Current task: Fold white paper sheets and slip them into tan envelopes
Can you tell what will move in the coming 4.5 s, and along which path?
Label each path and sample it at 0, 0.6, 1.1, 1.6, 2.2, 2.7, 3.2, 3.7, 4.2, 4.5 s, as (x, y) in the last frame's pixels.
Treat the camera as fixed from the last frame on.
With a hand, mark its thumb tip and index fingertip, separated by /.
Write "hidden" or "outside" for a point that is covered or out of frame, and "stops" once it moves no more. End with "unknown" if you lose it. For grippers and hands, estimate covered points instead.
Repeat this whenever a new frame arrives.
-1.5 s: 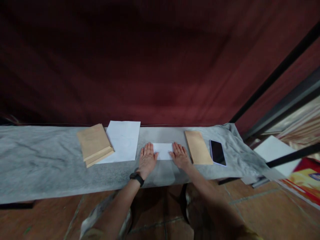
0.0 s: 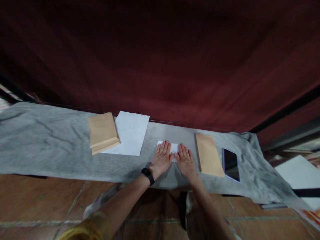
folded white paper sheet: (170, 152) (170, 152) (169, 151) (168, 152) (168, 152) (176, 140) (165, 152) stops
left hand: (172, 155)/(170, 145) (172, 155)/(170, 145) (166, 152)/(166, 143) (163, 147)/(164, 141) (164, 145)/(163, 143) (168, 140)/(169, 142) (157, 159)/(159, 161) (158, 158)/(158, 162) (167, 152)/(168, 145) (169, 156)/(165, 145)
right hand: (177, 155)/(179, 147) (181, 152)/(182, 145) (174, 155)/(176, 146) (176, 154)/(178, 145) (176, 154)/(178, 145) (187, 144)/(183, 139) (181, 154)/(177, 154) (175, 151)/(172, 146) (169, 154)/(167, 146) (170, 156)/(170, 147)

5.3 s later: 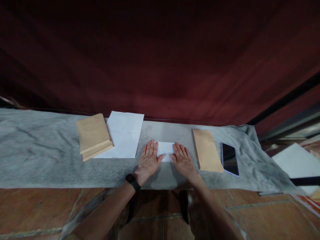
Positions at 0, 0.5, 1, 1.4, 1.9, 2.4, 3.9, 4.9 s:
left hand: (163, 155)/(156, 143) (161, 155)/(157, 144) (162, 155)/(160, 144) (171, 158)/(169, 146) (165, 155)/(160, 144) (164, 156)/(158, 144) (170, 156)/(166, 145) (163, 155)/(157, 143)
right hand: (173, 155)/(174, 145) (166, 156)/(166, 146) (167, 156)/(169, 145) (170, 156)/(169, 146) (170, 156)/(171, 146) (173, 155)/(175, 145) (169, 156)/(167, 146) (171, 156)/(173, 145)

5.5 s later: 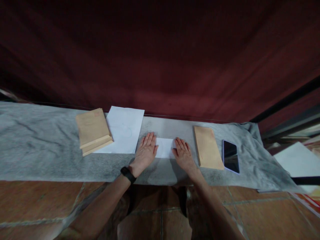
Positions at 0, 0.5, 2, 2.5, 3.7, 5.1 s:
left hand: (157, 146)/(155, 137) (157, 141)/(159, 142) (159, 160)/(161, 161) (164, 153)/(162, 142) (163, 154)/(163, 143) (158, 154)/(154, 144)
right hand: (174, 150)/(175, 141) (174, 147)/(173, 138) (166, 152)/(161, 146) (166, 154)/(165, 143) (167, 153)/(167, 143) (167, 154)/(170, 144)

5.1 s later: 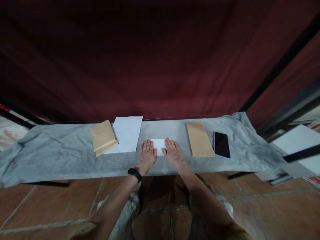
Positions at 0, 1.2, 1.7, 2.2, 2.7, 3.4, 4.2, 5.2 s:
left hand: (155, 150)/(152, 143) (161, 150)/(160, 141) (161, 152)/(163, 143) (158, 150)/(154, 141) (153, 150)/(150, 141) (155, 148)/(152, 139) stops
right hand: (163, 149)/(166, 141) (167, 146)/(168, 138) (164, 150)/(163, 142) (166, 150)/(168, 141) (169, 149)/(170, 140) (171, 147)/(171, 137) (165, 151)/(166, 141) (171, 148)/(171, 140)

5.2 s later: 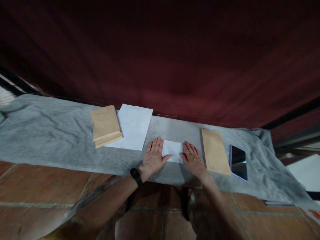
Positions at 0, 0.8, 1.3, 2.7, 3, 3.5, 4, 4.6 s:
left hand: (170, 156)/(162, 141) (168, 153)/(167, 142) (172, 156)/(167, 142) (169, 155)/(163, 141) (169, 154)/(163, 141) (173, 157)/(170, 145) (171, 156)/(166, 143) (168, 154)/(161, 141)
right hand: (182, 154)/(183, 144) (172, 156)/(172, 145) (175, 156)/(175, 145) (184, 154)/(185, 144) (184, 152)/(185, 142) (175, 156)/(174, 145) (175, 156)/(178, 145) (179, 155)/(182, 145)

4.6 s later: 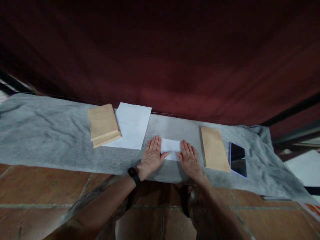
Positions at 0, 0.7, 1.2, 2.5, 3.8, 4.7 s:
folded white paper sheet: (170, 149) (169, 149) (170, 149) (170, 149) (170, 149) (172, 140)
left hand: (167, 153)/(160, 139) (171, 153)/(171, 142) (169, 152)/(168, 141) (164, 150)/(159, 138) (163, 150)/(160, 139) (160, 140)/(164, 139)
right hand: (178, 154)/(181, 143) (174, 151)/(175, 141) (174, 153)/(175, 143) (181, 153)/(182, 143) (177, 148)/(177, 140) (183, 139)/(182, 137)

